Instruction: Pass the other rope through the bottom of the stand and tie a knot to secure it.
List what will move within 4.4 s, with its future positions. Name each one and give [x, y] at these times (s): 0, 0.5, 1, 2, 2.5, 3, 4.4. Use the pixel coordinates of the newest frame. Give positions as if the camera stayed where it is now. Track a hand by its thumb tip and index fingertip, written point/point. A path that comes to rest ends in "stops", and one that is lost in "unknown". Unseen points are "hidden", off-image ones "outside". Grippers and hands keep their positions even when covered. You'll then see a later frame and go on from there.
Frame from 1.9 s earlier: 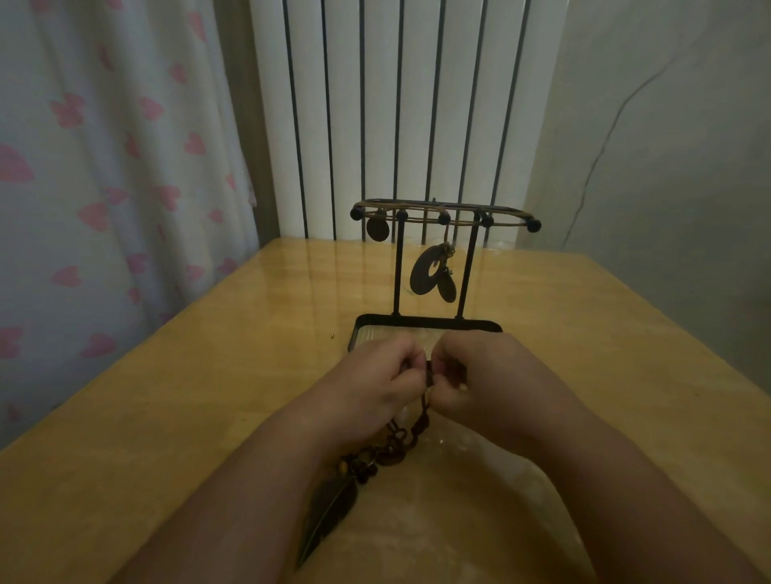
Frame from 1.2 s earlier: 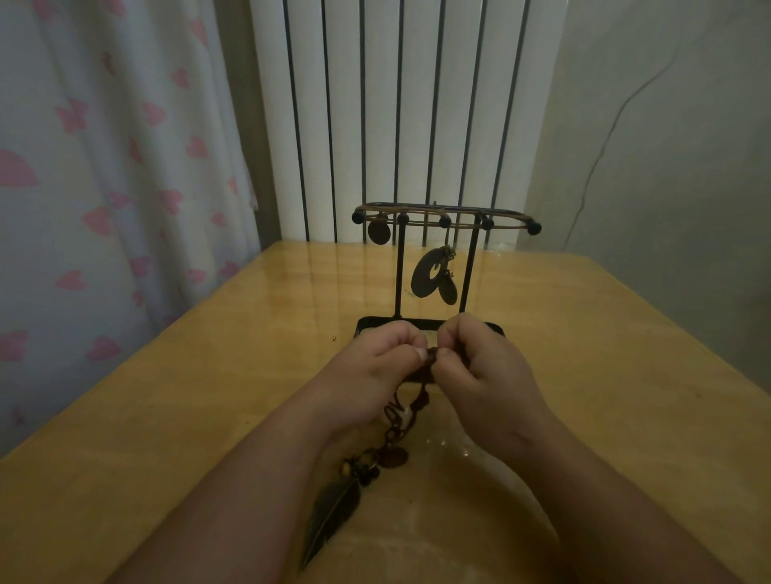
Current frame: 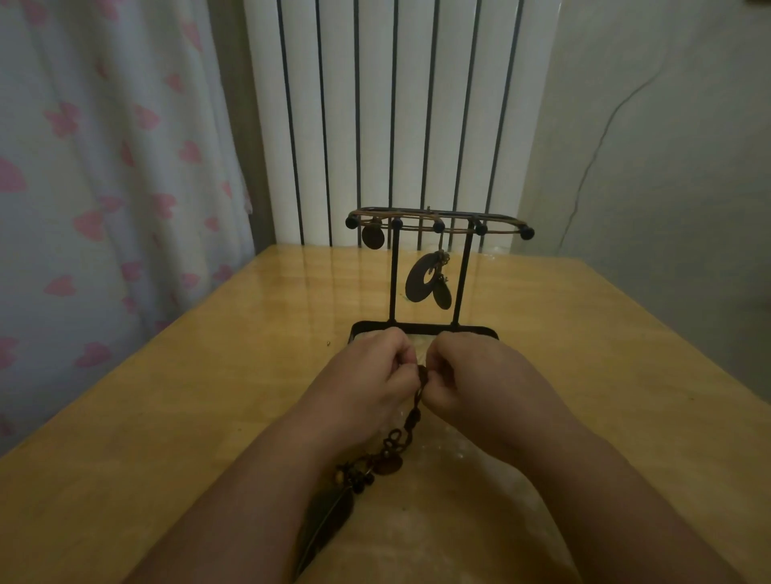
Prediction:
brown cord necklace with leaf pendant: [387, 452] [389, 450] [382, 446] [384, 445] [385, 448] [383, 445] [380, 435]
left hand: [419, 361]/[419, 371] [426, 359]/[427, 370] [412, 342]/[417, 354] [409, 345]/[415, 356] [417, 355]/[420, 368] [403, 345]/[409, 358] [398, 334]/[409, 342]
right hand: [418, 365]/[426, 371] [422, 362]/[432, 366] [432, 349]/[427, 349] [445, 338]/[439, 315] [444, 350]/[432, 355] [438, 336]/[435, 360] [484, 302]/[462, 319]

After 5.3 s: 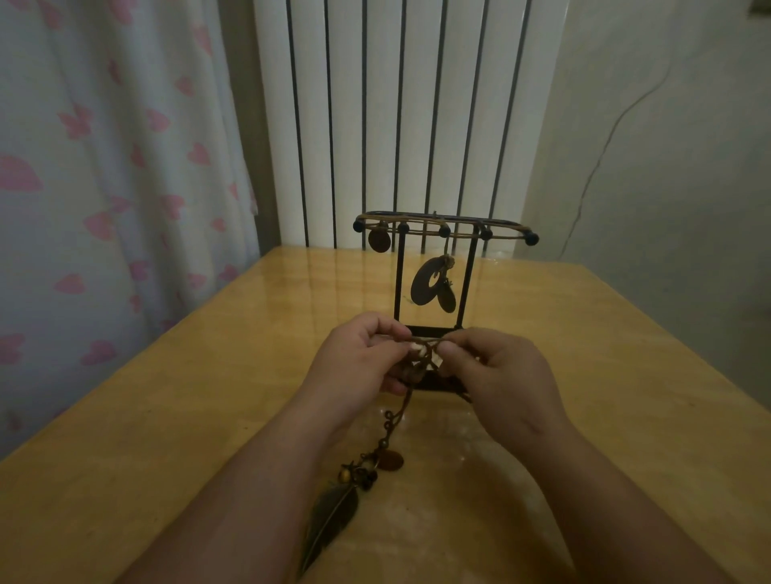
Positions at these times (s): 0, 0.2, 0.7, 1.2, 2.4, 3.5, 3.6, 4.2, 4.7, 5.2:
left hand: [406, 340]/[413, 332] [401, 344]/[400, 329] [418, 342]/[421, 328] [414, 345]/[424, 322] [417, 341]/[428, 335] [424, 339]/[429, 341] [429, 339]/[433, 336] [429, 341]/[430, 343] [425, 349]/[428, 357] [423, 350]/[425, 358]
right hand: [442, 338]/[429, 342] [474, 313]/[455, 324] [507, 305]/[487, 305] [476, 340]/[461, 316] [452, 347]/[435, 348] [444, 335]/[434, 336] [442, 336]/[435, 338] [439, 342]/[429, 343] [433, 348]/[423, 349] [432, 350]/[425, 345]

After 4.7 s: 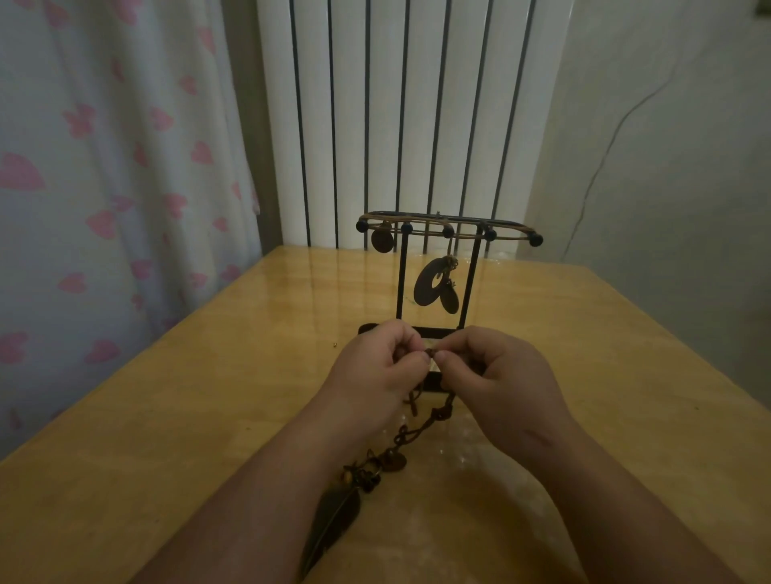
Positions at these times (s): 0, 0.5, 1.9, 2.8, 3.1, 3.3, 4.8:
left hand: [428, 351]/[432, 359] [426, 351]/[429, 360] [428, 371]/[434, 379] [429, 371]/[437, 386] [428, 365]/[433, 381] [423, 357]/[428, 372] [428, 367]/[433, 381]
right hand: [436, 350]/[427, 351] [435, 351]/[428, 347] [425, 377]/[435, 381] [428, 375]/[432, 383] [430, 366]/[434, 376] [430, 364]/[429, 369] [425, 375]/[433, 379]

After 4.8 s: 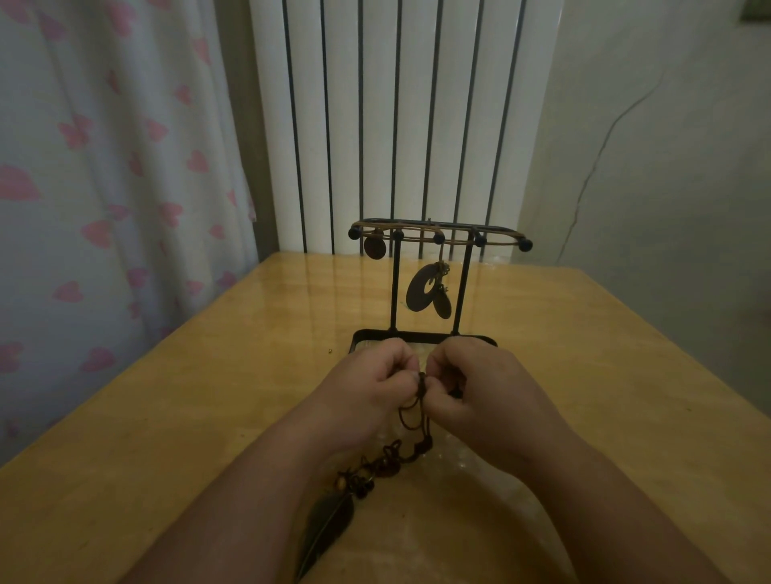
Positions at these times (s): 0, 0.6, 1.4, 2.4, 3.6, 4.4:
left hand: [420, 371]/[425, 385] [425, 371]/[429, 384] [418, 358]/[431, 376] [417, 357]/[427, 371] [416, 361]/[424, 372] [403, 350]/[419, 365]
right hand: [417, 379]/[424, 383] [419, 376]/[430, 382] [424, 368]/[426, 371] [425, 371]/[431, 378] [424, 369]/[427, 374] [429, 347]/[419, 356]

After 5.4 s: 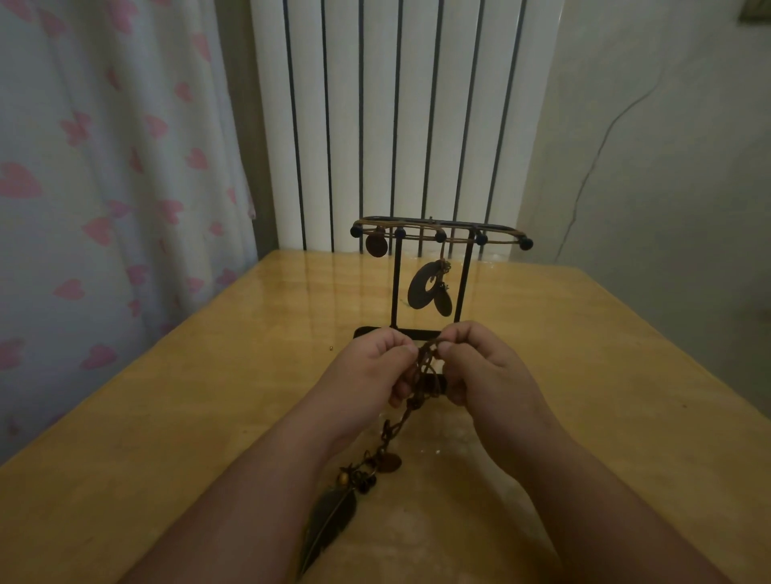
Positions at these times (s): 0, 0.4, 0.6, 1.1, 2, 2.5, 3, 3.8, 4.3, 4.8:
left hand: [411, 345]/[426, 361] [417, 356]/[429, 370] [413, 357]/[424, 357] [416, 354]/[433, 351] [392, 334]/[406, 340] [408, 343]/[415, 347] [397, 343]/[406, 350] [412, 353]/[426, 346] [404, 343]/[422, 328] [410, 344]/[408, 336]
right hand: [441, 345]/[432, 353] [440, 350]/[434, 346] [443, 366]/[434, 357] [445, 360]/[435, 351] [481, 332]/[479, 341] [436, 345]/[433, 324] [473, 322]/[446, 331] [487, 322]/[466, 321] [487, 315]/[464, 317] [437, 370]/[422, 355]

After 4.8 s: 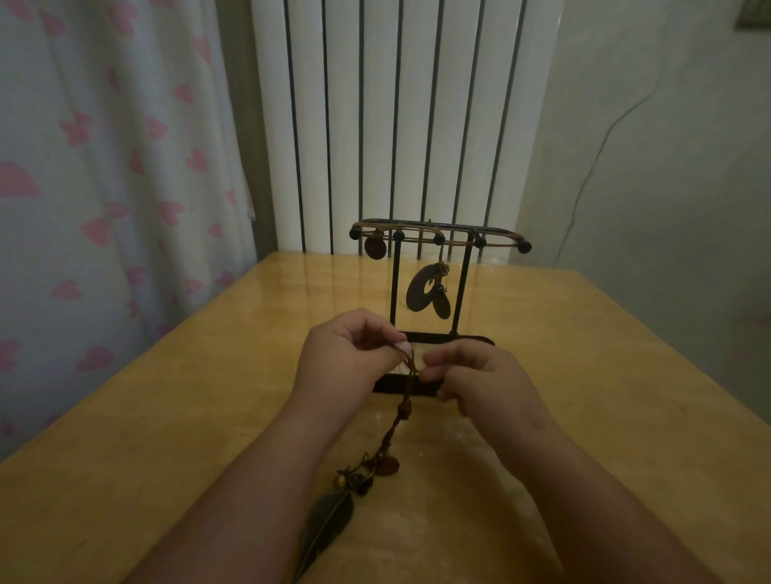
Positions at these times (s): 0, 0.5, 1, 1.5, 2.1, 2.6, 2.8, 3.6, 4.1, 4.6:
brown cord necklace with leaf pendant: [388, 440] [395, 440] [421, 448] [421, 448] [420, 448] [415, 448] [409, 448] [413, 448] [395, 445] [397, 441]
left hand: [408, 346]/[406, 338] [383, 332]/[383, 324] [364, 346]/[374, 313] [412, 366]/[419, 364] [415, 366]/[422, 354] [413, 366]/[421, 352] [404, 358]/[414, 342] [409, 369]/[424, 369] [403, 366]/[414, 373] [396, 369]/[405, 373]
right hand: [434, 373]/[420, 357] [410, 406]/[399, 385] [420, 391]/[414, 366] [423, 391]/[425, 370] [428, 368]/[424, 362] [431, 372]/[427, 367] [432, 373]/[433, 370] [450, 377]/[445, 372] [431, 384]/[428, 370] [455, 360]/[447, 342]

